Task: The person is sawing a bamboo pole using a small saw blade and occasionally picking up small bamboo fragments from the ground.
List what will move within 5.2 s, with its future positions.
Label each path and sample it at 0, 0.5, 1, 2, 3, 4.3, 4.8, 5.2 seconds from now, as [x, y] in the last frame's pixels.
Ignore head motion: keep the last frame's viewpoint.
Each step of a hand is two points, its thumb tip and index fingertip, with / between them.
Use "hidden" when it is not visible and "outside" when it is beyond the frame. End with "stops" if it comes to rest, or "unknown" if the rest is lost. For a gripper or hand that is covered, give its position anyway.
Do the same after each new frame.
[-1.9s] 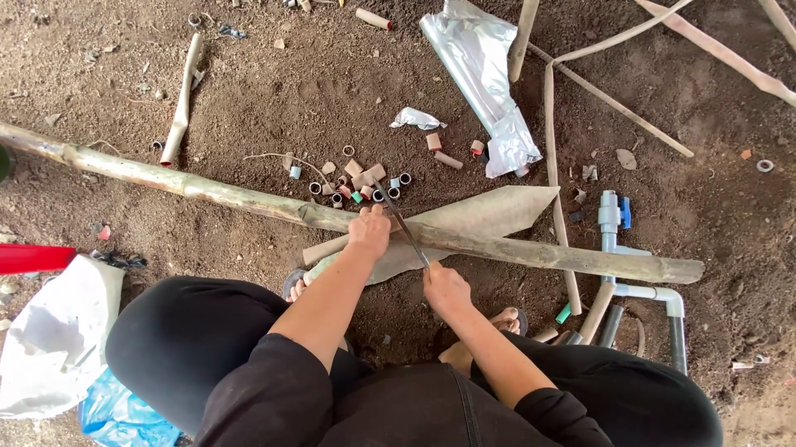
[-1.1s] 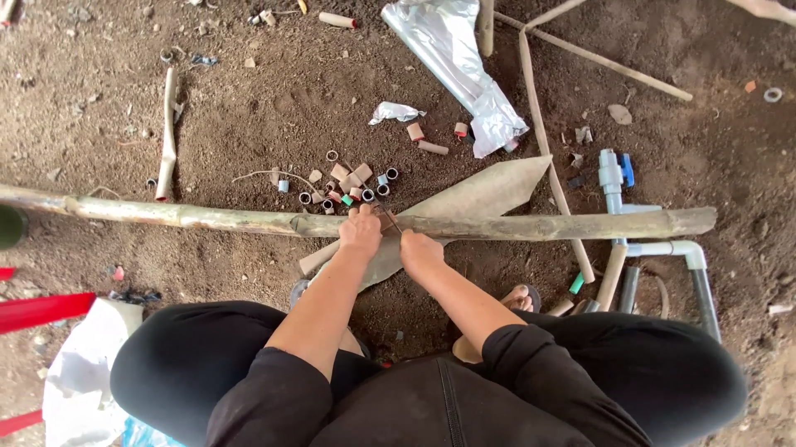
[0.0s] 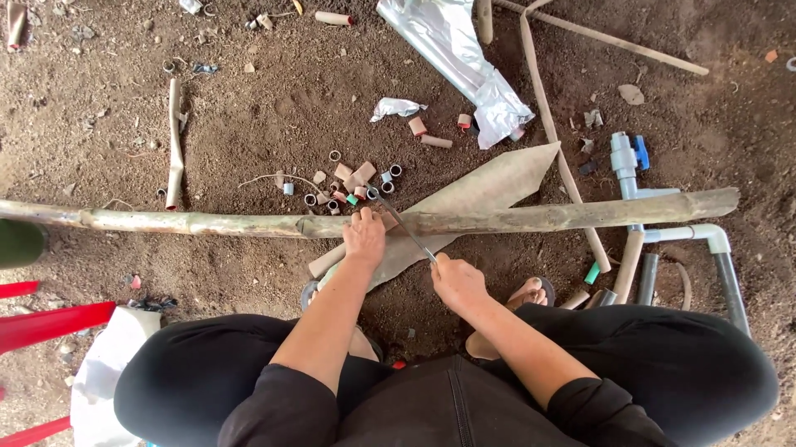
small saw blade: [407, 228] [408, 227] [416, 244] [422, 235] [411, 244] hidden hidden [530, 193]
short tan flattened tube: [352, 245] [353, 242] [356, 240] [372, 223] [351, 252] [374, 255] [379, 254] [382, 247]
left hand: [376, 228]/[372, 220] [381, 232]/[373, 218] [384, 233]/[373, 215] [375, 232]/[370, 225] [367, 245]/[359, 235] [394, 241]/[389, 234] [396, 242]/[393, 230] [402, 232]/[402, 227]

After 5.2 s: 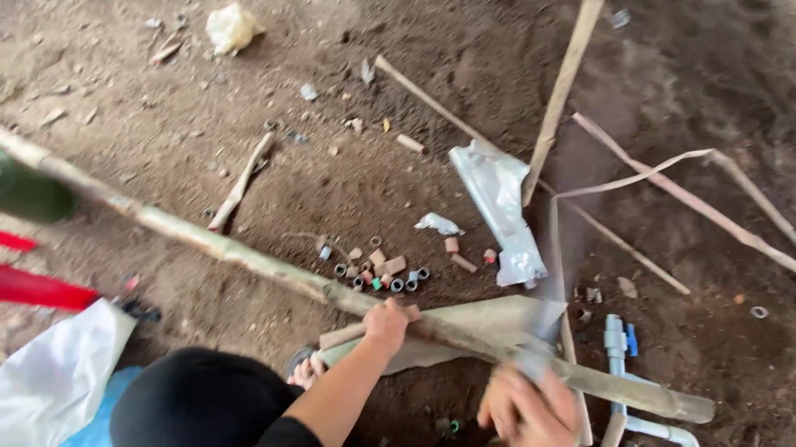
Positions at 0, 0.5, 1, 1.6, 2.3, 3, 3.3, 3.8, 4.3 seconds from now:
small saw blade: [547, 317] [442, 318] [427, 323] [427, 326] [426, 298] [425, 315] [430, 326] [426, 316] [425, 314]
right hand: [528, 405]/[519, 399] [461, 376]/[467, 383] [452, 375]/[456, 387] [437, 357]/[438, 366] [428, 319]/[429, 325] [444, 362]/[449, 374] [444, 368]/[449, 380] [439, 358]/[442, 368] [439, 355]/[439, 360]

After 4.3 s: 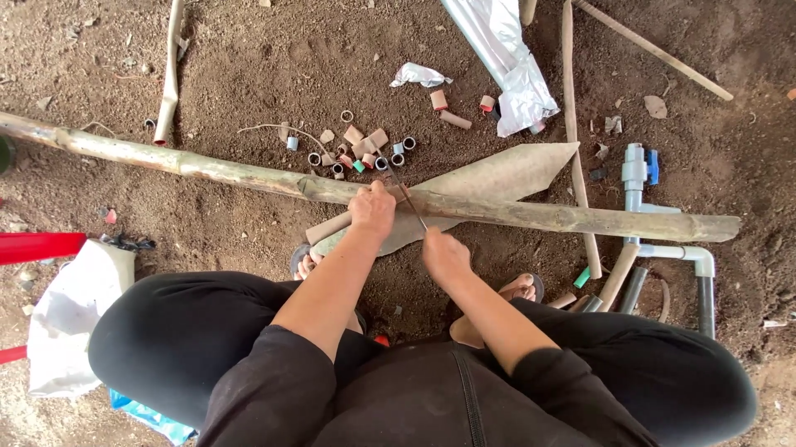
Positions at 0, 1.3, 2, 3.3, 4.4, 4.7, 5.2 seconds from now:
small saw blade: [409, 202] [415, 196] [412, 205] [417, 210] [405, 160] [407, 200] [412, 207]
short tan flattened tube: [352, 216] [357, 221] [361, 228] stops
left hand: [378, 205]/[376, 202] [383, 207]/[375, 209] [393, 218]/[378, 213] [388, 218]/[375, 216] [386, 218]/[375, 215] [379, 211]/[376, 213] [379, 214]/[377, 216]
right hand: [431, 242]/[433, 246] [446, 248]/[451, 260] [446, 253]/[452, 265] [444, 256]/[451, 267] [438, 223]/[444, 231] [446, 249]/[454, 259] [447, 249]/[455, 262]

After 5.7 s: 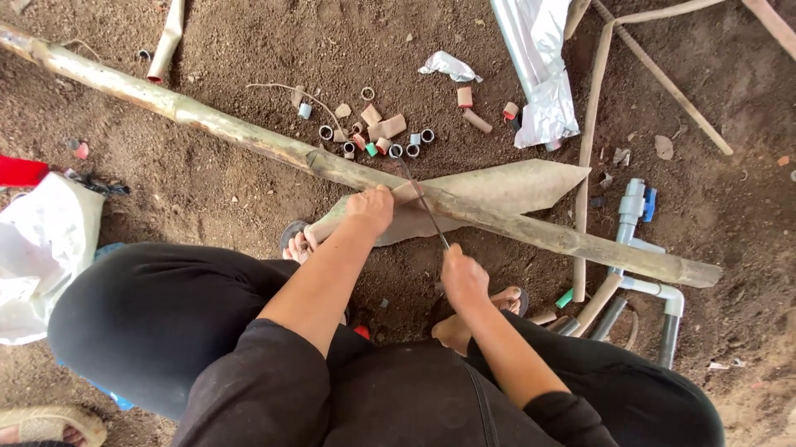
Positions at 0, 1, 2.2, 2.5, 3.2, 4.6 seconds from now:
small saw blade: [425, 206] [419, 199] [388, 150] [427, 175] [421, 199] [424, 199]
right hand: [444, 249]/[447, 257] [456, 255]/[447, 230] [427, 209]/[419, 178] [451, 231]/[455, 242] [448, 251]/[455, 258] [454, 256]/[459, 270]

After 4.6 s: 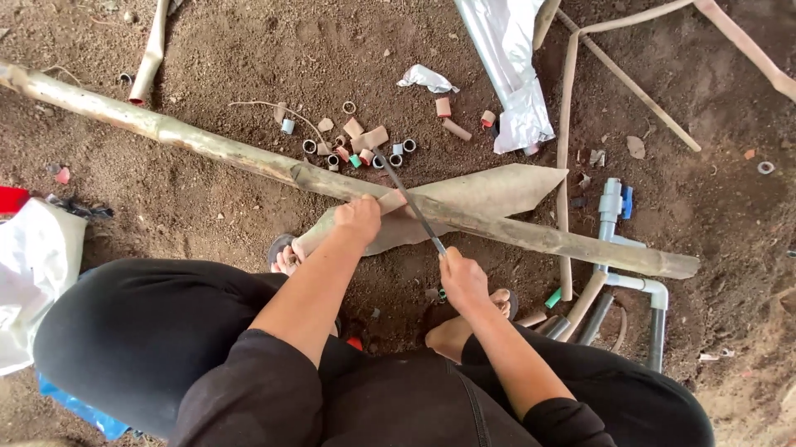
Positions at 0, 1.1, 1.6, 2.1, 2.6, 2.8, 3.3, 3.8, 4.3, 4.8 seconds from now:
small saw blade: [409, 201] [409, 210] [404, 199] [407, 184] [405, 209] [405, 208] [408, 210] [407, 135] [405, 207] [403, 208]
left hand: [367, 207]/[365, 212] [367, 211]/[365, 215] [367, 209]/[364, 212] [370, 206]/[363, 212] [368, 213]/[364, 217] [368, 213]/[365, 217] [368, 212]/[364, 217] [359, 217]/[358, 221] [371, 226]/[362, 225] [371, 226]/[366, 228]
right hand: [443, 255]/[449, 269] [437, 255]/[443, 265] [426, 236]/[432, 245] [436, 238]/[441, 251] [437, 253]/[442, 266] [437, 255]/[442, 266] [437, 261]/[443, 272] [430, 211]/[427, 223] [438, 253]/[444, 268] [436, 260]/[441, 269]

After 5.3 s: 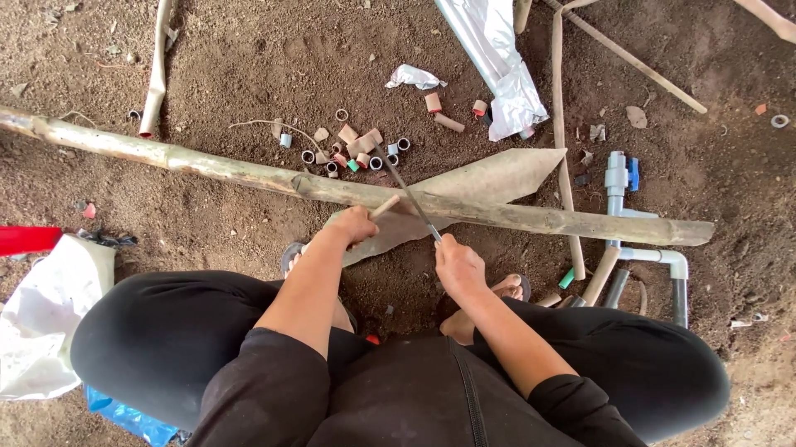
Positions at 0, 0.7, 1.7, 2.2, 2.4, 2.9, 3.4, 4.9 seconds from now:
small saw blade: [409, 194] [414, 219] [420, 199] [411, 212] [410, 210] [399, 197] [409, 211] [409, 226]
left hand: [368, 232]/[366, 235] [379, 222]/[371, 220] [385, 224]/[372, 223] [390, 224]/[374, 222] [385, 224]/[370, 221] [384, 216]/[375, 218] [387, 218]/[373, 217] [377, 229]/[373, 231]
right hand: [437, 245]/[446, 256] [433, 247]/[439, 258] [442, 252]/[449, 262] [433, 248]/[441, 259] [433, 247]/[441, 258] [433, 251]/[441, 260] [435, 252]/[442, 261] [426, 261]/[434, 267]

